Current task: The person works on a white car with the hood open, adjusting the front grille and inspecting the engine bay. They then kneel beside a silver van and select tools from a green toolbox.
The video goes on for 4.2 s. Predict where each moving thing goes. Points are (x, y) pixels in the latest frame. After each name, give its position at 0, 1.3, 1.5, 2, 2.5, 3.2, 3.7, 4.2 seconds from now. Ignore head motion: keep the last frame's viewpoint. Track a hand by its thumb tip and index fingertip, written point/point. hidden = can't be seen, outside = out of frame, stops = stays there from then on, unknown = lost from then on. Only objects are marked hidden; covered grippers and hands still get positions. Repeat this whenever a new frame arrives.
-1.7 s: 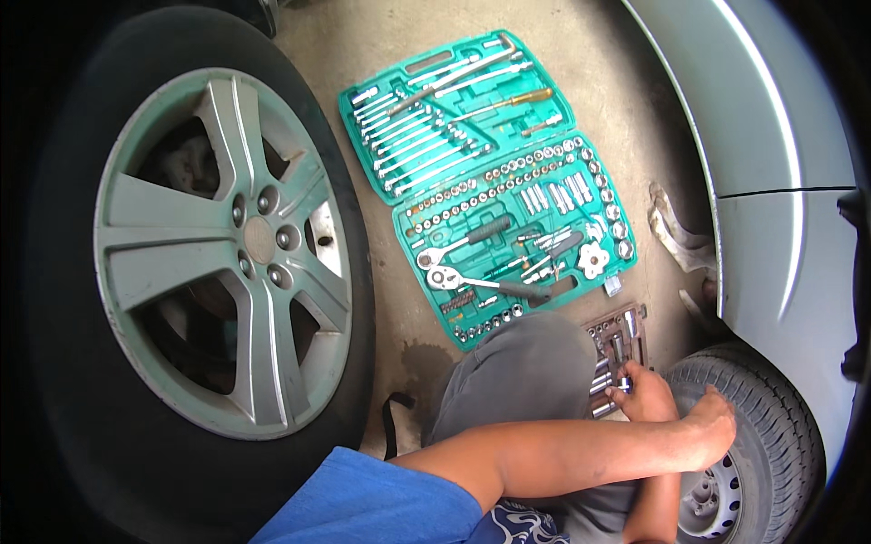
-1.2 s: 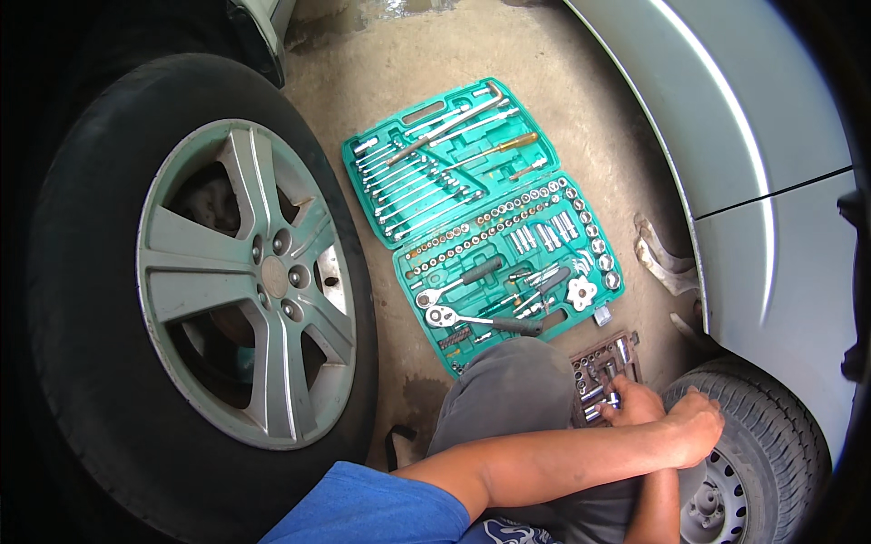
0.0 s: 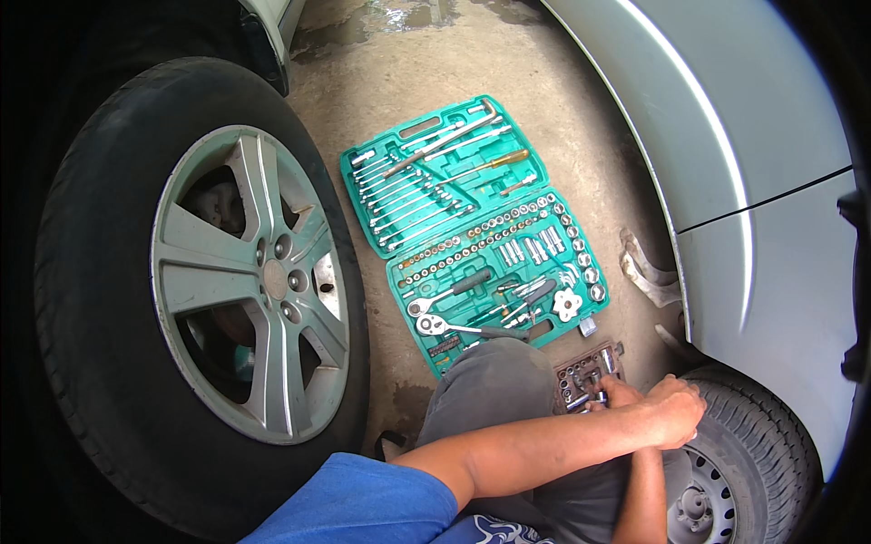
chrome socket: (600, 397) hidden hidden hidden hidden hidden hidden (697, 356)
left hand: (684, 437)/(687, 411) (705, 410)/(697, 390) (702, 387)/(705, 369) (683, 380)/(694, 366) (700, 376)/(703, 362) (695, 381)/(695, 365) (700, 375)/(698, 363) (679, 359)/(678, 345)
right hand: (589, 411)/(602, 391) (624, 392)/(637, 377) (651, 377)/(665, 365) (695, 365)/(690, 360) (712, 373)/(705, 359) (707, 371)/(703, 365) (710, 368)/(703, 350) (695, 359)/(699, 346)

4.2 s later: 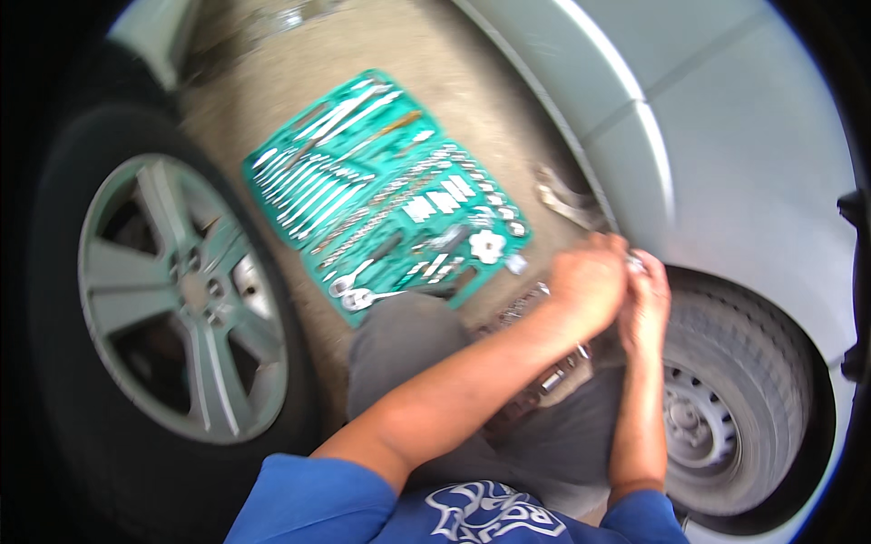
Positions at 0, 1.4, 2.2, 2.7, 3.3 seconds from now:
chrome socket: (634, 264) (622, 260) (613, 256) (616, 264) (624, 257)
left hand: (614, 270)/(609, 256) (596, 269)/(594, 258) (599, 254)/(594, 247) (610, 273)/(604, 253) (612, 270)/(604, 252)
right hand: (633, 267)/(635, 254) (624, 261)/(622, 244) (628, 256)/(615, 254) (624, 261)/(618, 261) (624, 254)/(618, 251)

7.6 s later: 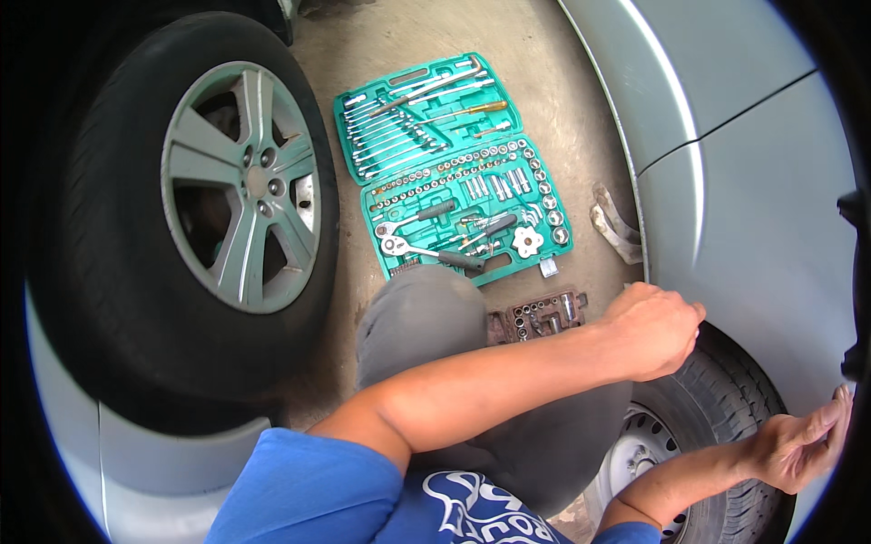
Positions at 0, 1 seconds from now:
left hand: (689, 334)/(681, 325) (371, 516)/(316, 448)

